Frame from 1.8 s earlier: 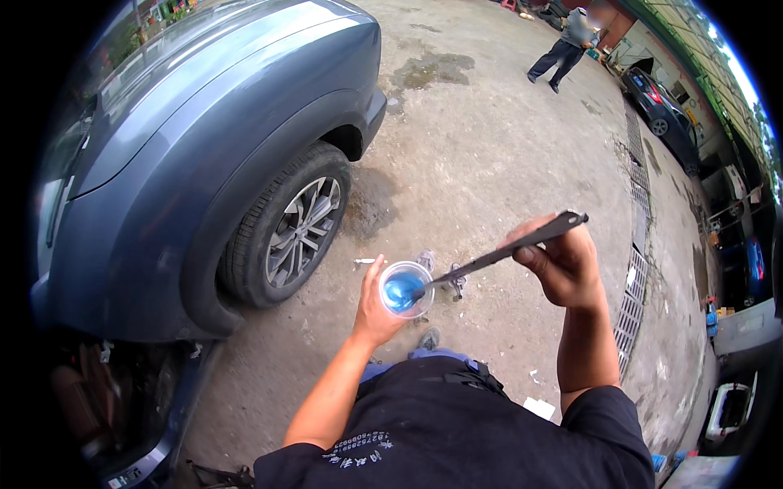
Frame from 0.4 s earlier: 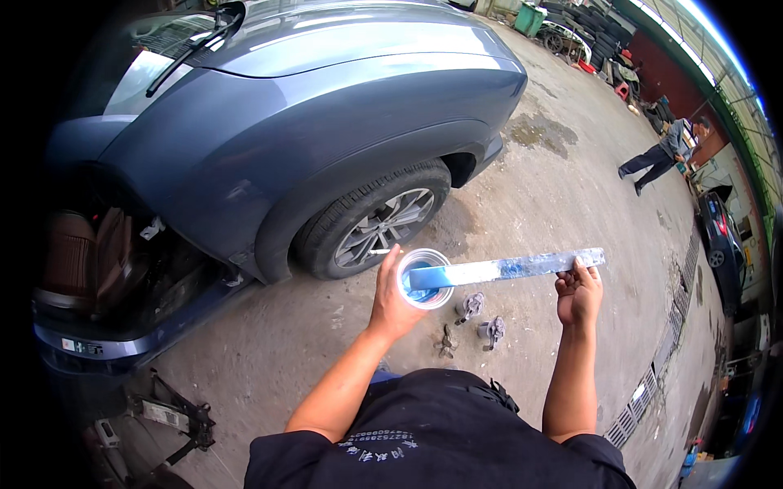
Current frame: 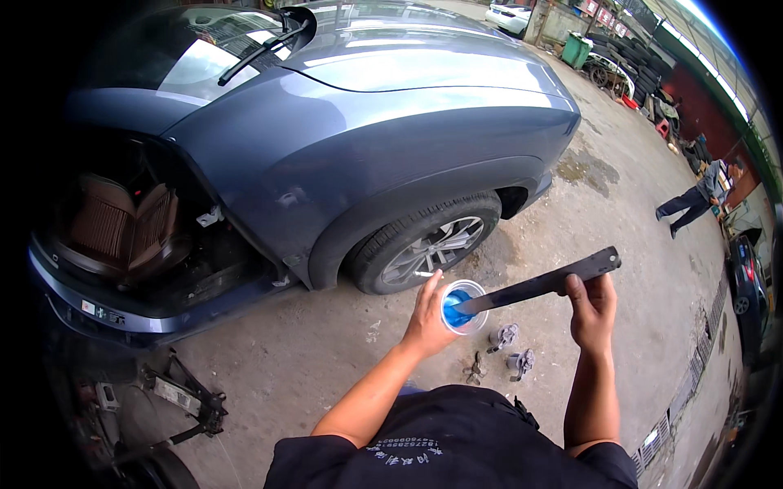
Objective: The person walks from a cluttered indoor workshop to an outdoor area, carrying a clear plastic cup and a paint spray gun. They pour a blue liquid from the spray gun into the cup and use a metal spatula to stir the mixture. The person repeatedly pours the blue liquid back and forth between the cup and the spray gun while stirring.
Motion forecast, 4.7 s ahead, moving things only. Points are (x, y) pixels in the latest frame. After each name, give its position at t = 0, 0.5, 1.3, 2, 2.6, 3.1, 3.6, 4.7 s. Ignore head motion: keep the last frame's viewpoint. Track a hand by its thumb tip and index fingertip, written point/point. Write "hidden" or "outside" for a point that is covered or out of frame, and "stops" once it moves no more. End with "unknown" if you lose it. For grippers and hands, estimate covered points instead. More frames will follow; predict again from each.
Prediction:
clear plastic cup of blue paint: (462, 307) (499, 333) (511, 323) (528, 325) (550, 332) (526, 332) (514, 319) (542, 340)
long metal stirring spatula: (538, 285) (482, 262) (502, 292) (513, 285) (539, 267) (520, 264) hidden (545, 273)
paint can with gray pouring lid and handle: (521, 363) (521, 363) (521, 363) (534, 392) (525, 488) (523, 479) (541, 465) outside
cigarette: (423, 274) (468, 289) (508, 302) (525, 301) hidden hidden hidden hidden
left hand: (469, 321)/(461, 290) (503, 349)/(504, 303) (514, 335)/(509, 308) (532, 337)/(526, 306) (549, 347)/(554, 309) (524, 350)/(535, 311) (503, 322)/(530, 309) (541, 359)/(555, 322)
right hand: (572, 278)/(573, 273) (567, 299)/(563, 285) (516, 392)/(516, 395) (543, 392)/(533, 400) (541, 465)/(533, 478) (521, 479)/outside (540, 467)/(531, 474) (540, 476)/(531, 488)

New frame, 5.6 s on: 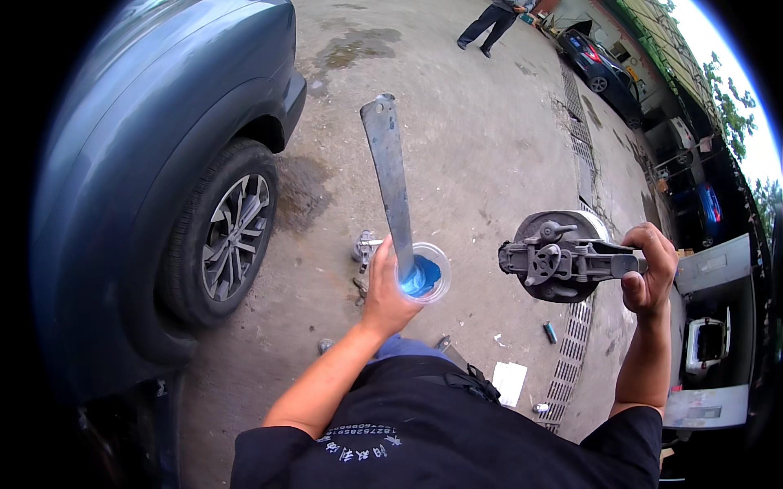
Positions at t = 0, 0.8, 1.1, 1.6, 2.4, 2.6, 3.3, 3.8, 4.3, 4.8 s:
clear plastic cup of blue paint: (421, 273) (434, 277) (438, 278) (439, 278) (439, 277) (439, 277) (426, 275) (350, 302) (334, 273) (372, 266)
long metal stirring spatula: (391, 186) (434, 176) (439, 174) (433, 175) (432, 176) (432, 176) (394, 200) (281, 290) (289, 269) (299, 246)
paint can with gray pouring lid and handle: (562, 257) (522, 264) (525, 264) (519, 267) (522, 268) (522, 266) (510, 252) (458, 252) (421, 258) (412, 275)
cigarette: (373, 242) (383, 242) (386, 243) (387, 243) (387, 244) (387, 244) (381, 246) (320, 276) (315, 260) (346, 241)
left hand: (428, 288)/(406, 252) (441, 294)/(416, 251) stops
right hand: (623, 279)/(628, 249) (603, 254)/(606, 236) (608, 254)/(609, 237) (578, 282)/(603, 236) (598, 252)/(599, 241) (575, 276)/(598, 239) (561, 232)/(558, 241) (469, 260)/(461, 264) (415, 279)/(412, 280) (435, 301)/(435, 302)

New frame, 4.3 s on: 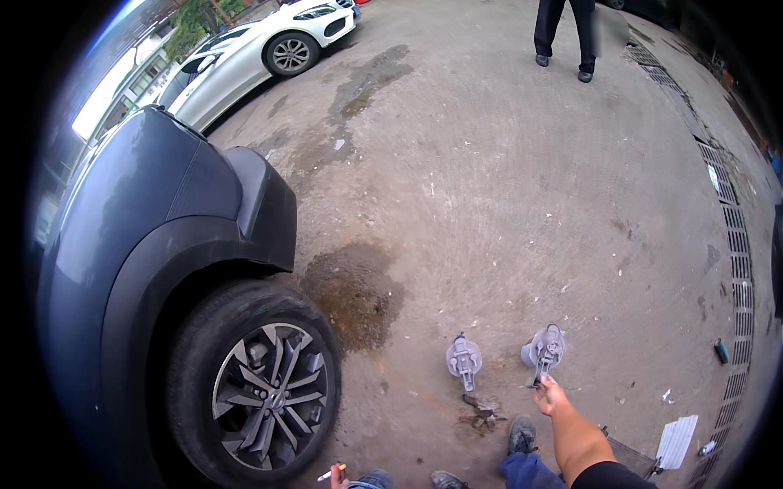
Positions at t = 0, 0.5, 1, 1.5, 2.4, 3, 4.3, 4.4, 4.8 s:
clear plastic cup of blue paint: (365, 485) outside outside hidden hidden hidden outside outside outside
paint can with gray pouring lid and handle: (546, 350) (536, 381) stops
cigarette: (330, 472) outside outside outside hidden hidden outside outside outside
left hand: outside/(349, 476) outside outside unknown
right hand: (543, 377)/(540, 375) (569, 430)/(570, 428) (545, 478)/(549, 464) unknown

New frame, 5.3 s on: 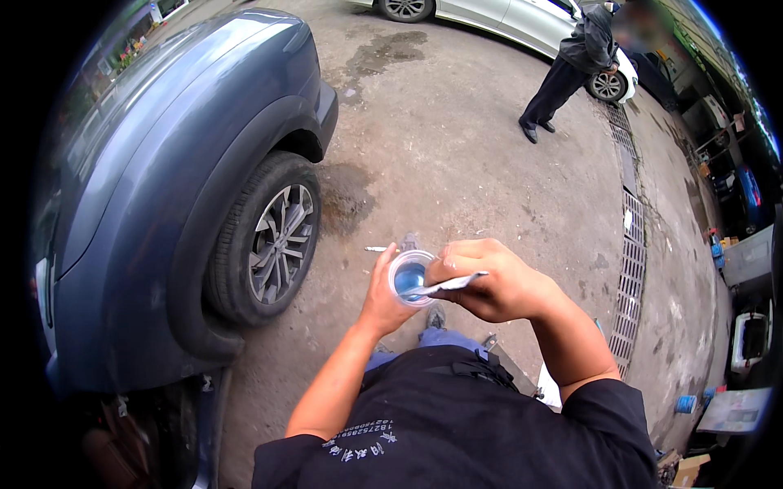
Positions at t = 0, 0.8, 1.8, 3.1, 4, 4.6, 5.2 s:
clear plastic cup of blue paint: (415, 278) (417, 288) (408, 272) (404, 282) (451, 273) (477, 279) (484, 302)
long metal stirring spatula: (448, 285) (488, 224) (470, 308) (477, 226) (536, 246) (550, 267) (551, 289)
cigarette: (377, 248) (385, 256) (360, 240) (356, 253) (363, 253) (646, 469) hidden
left hand: (428, 299)/(412, 256) (423, 311)/(418, 272) (419, 287)/(398, 250) (419, 294)/(395, 259) (420, 317)/(390, 258) unknown
right hand: (443, 295)/(434, 285) (477, 243)/(477, 231) (466, 304)/(458, 290) (470, 230)/(467, 226) (499, 249)/(485, 227) (521, 265)/(516, 251) (526, 289)/(522, 276)

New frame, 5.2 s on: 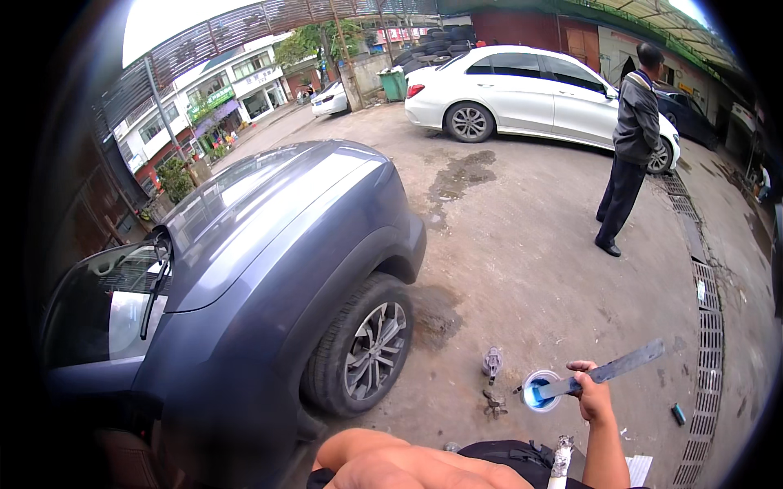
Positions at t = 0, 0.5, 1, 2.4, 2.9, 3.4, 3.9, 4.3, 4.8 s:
clear plastic cup of blue paint: (542, 391) (562, 392) (565, 390) (565, 405) (579, 383) (557, 391) (537, 393) (488, 399) (456, 409)
long metal stirring spatula: (599, 373) (616, 372) (618, 365) (616, 381) (633, 359) (606, 358) (588, 359) (548, 362) (504, 356)
cigarette: (560, 463) (698, 432) (685, 460) (442, 434) (429, 432) outside hidden hidden hidden
right hand: (577, 376)/(574, 366) (594, 376)/(590, 368) (596, 372)/(591, 363) (592, 388)/(588, 381) (606, 372)/(601, 366) (585, 366)/(579, 360) (565, 368)/(558, 362) (517, 372)/(512, 365) (498, 369)/(491, 350)

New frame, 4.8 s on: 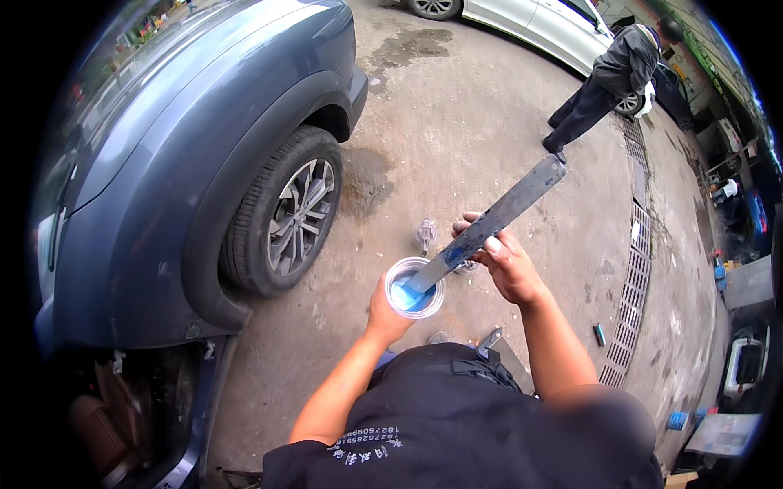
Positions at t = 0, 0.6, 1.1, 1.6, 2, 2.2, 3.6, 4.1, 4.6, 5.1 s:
clear plastic cup of blue paint: (414, 287) (392, 284) (350, 285) (298, 278) (245, 303) (211, 330) (142, 333) (141, 331) (229, 303) (376, 256)
long metal stirring spatula: (489, 225) (473, 230) (370, 301) (290, 181) (197, 230) (160, 304) (134, 253) (133, 251) (156, 259) (305, 203)
left hand: (433, 300)/(410, 267) (412, 303)/(384, 268) (369, 297)/(332, 270) (315, 281)/(272, 269) (264, 301)/(220, 300) (231, 329)/(191, 324) (158, 327)/(127, 340) (156, 326)/(130, 338) (249, 314)/(213, 284) (388, 276)/(378, 239)
right hand: (487, 240)/(468, 216) (457, 258)/(457, 249) (370, 294)/(364, 286) (293, 181)/(295, 174) (193, 222)/(194, 216) (161, 312)/(156, 302) (128, 217)/(133, 216) (127, 211)/(132, 211) (159, 275)/(155, 257) (414, 170)/(406, 174)

